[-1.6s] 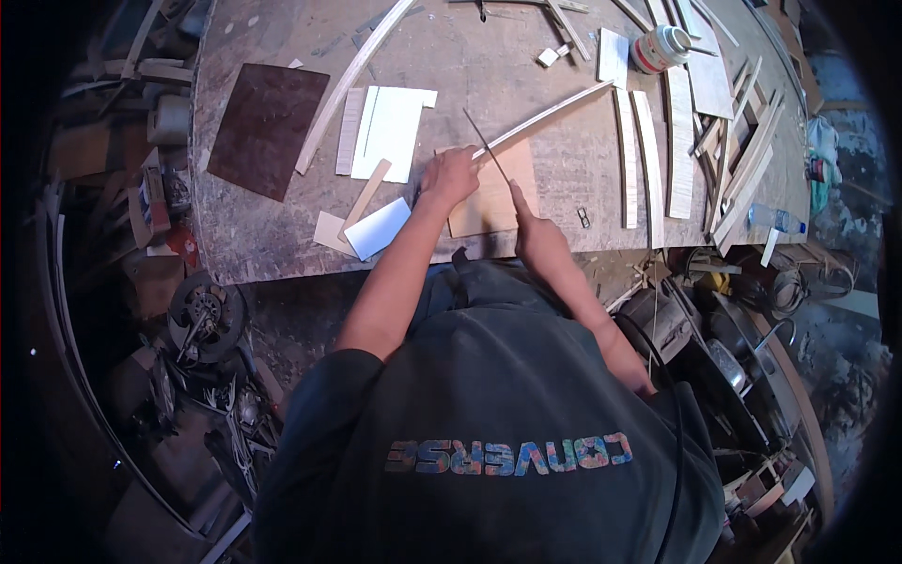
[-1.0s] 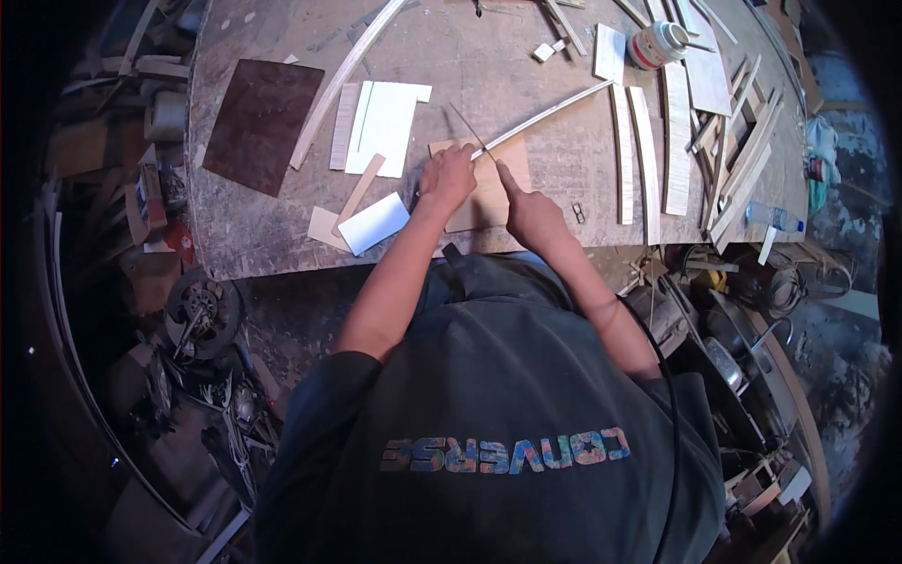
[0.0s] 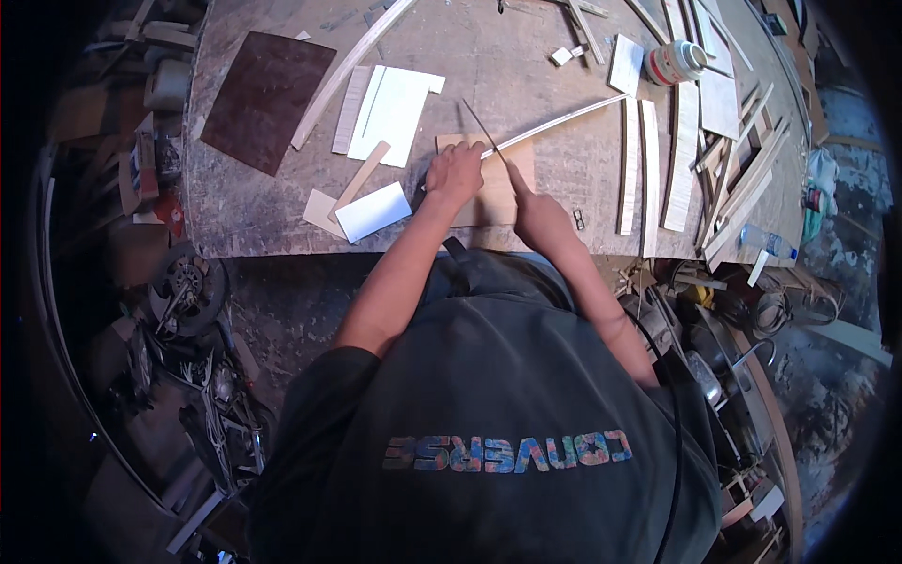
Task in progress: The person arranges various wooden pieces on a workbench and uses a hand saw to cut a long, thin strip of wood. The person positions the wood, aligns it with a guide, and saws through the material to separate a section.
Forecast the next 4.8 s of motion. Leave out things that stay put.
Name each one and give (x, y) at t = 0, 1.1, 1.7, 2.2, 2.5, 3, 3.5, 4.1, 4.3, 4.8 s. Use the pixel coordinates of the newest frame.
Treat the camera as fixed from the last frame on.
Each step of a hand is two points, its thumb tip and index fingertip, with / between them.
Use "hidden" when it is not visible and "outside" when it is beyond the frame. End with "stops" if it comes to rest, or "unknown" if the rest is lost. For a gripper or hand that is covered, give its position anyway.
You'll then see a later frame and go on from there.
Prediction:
thin hand saw: (492, 144) (489, 137) (494, 144) (496, 148) (491, 139) (498, 152) (490, 136) (493, 146) (503, 161) (501, 152)
right hand: (521, 205)/(515, 161) (516, 198)/(513, 155) (519, 207)/(516, 164) (523, 212)/(520, 169) (520, 206)/(516, 163) (530, 223)/(527, 179) (523, 205)/(512, 156) (530, 220)/(518, 168) (541, 234)/(530, 182) (537, 221)/(524, 169)

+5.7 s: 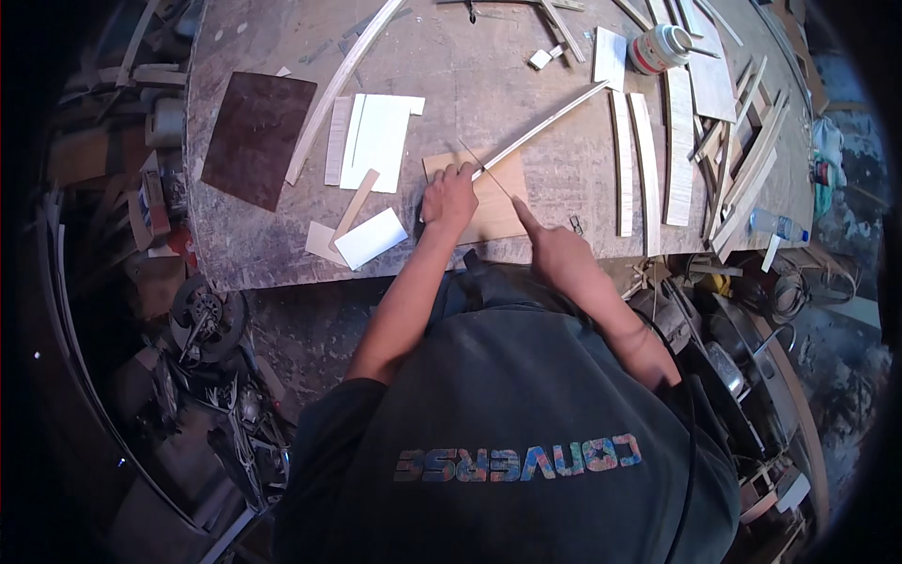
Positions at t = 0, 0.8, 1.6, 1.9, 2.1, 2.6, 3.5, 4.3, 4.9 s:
thin hand saw: (493, 178) (484, 166) (483, 163) (478, 160) (482, 160) (479, 159) (495, 173) (481, 162) (489, 169)
right hand: (539, 247)/(519, 196) (533, 232)/(514, 186) (532, 231)/(511, 184) (525, 229)/(505, 178) (530, 234)/(513, 179) (525, 223)/(509, 178) (533, 225)/(537, 221) (515, 209)/(520, 206) (523, 221)/(529, 217)

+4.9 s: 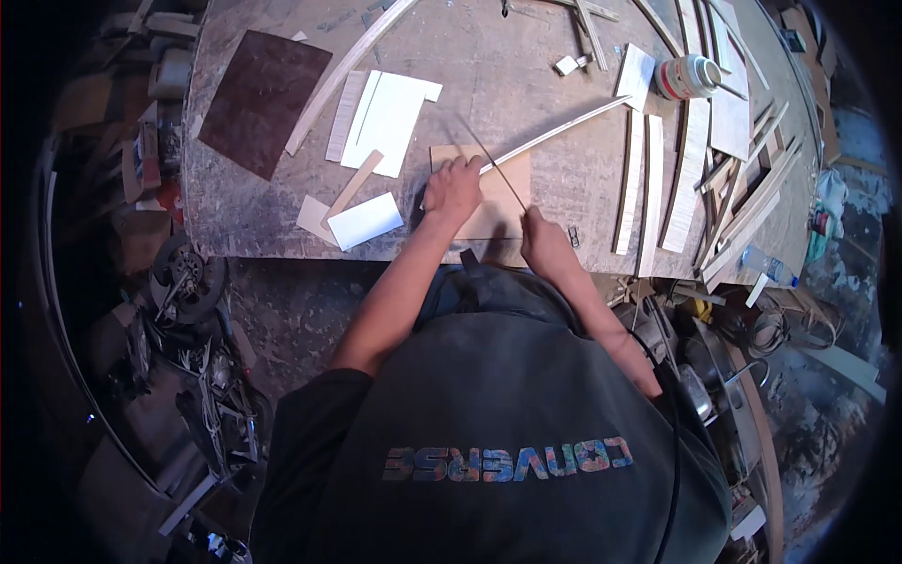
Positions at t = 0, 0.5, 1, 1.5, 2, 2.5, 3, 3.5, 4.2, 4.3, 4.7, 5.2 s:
thin hand saw: (496, 166) (486, 150) (483, 144) (498, 168) (486, 146) (495, 172) (486, 154) (490, 163) (497, 165) (494, 160) (494, 160) (490, 142)
right hand: (522, 224)/(529, 221) (514, 208)/(519, 205) (507, 205)/(512, 202) (521, 223)/(525, 223) (503, 198)/(508, 195) (518, 231)/(526, 231) (510, 208)/(515, 206) (512, 221)/(518, 221) (517, 220)/(522, 220) (514, 214)/(521, 215) (513, 216)/(520, 214) (502, 198)/(508, 195)

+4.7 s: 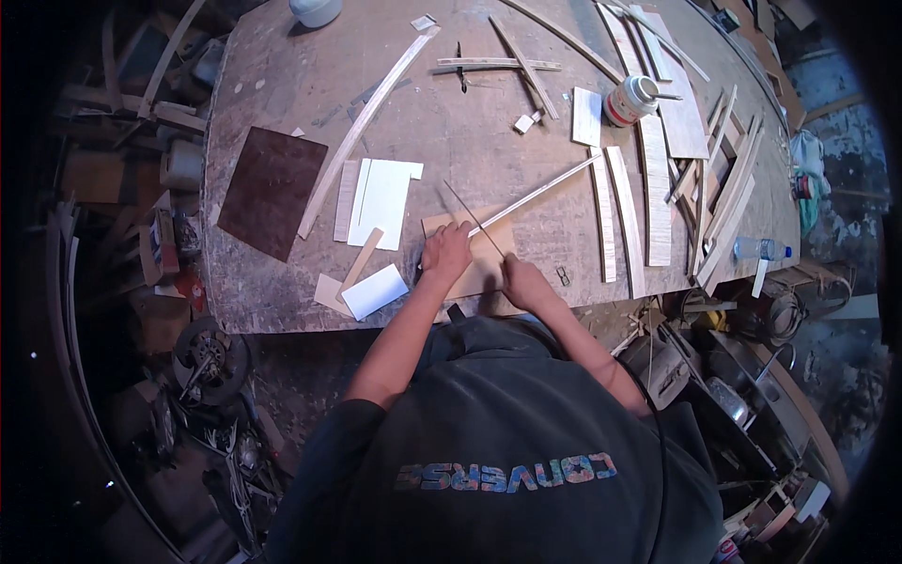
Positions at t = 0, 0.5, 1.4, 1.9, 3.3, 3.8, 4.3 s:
thin hand saw: (478, 223) (472, 208) (477, 216) (467, 205) (616, 221) (623, 176) (666, 200)
long reddish-brown wood strip: (521, 200) (522, 199) (513, 187) (506, 185) (499, 175) stops
tan rectangular wooden board: (474, 255) (474, 255) (474, 255) (474, 255) (450, 199) stops
left hand: (465, 241)/(464, 232) (465, 240)/(464, 231) (462, 234)/(450, 213) (464, 238)/(440, 207) (456, 218)/(441, 179) (455, 230)/(437, 185) (444, 224)/(422, 189)
right hand: (502, 268)/(509, 266) (490, 255)/(496, 252) (500, 258)/(507, 251) (499, 249)/(497, 234) (589, 264)/(595, 268) (594, 211)/(607, 209) (641, 230)/(658, 234)

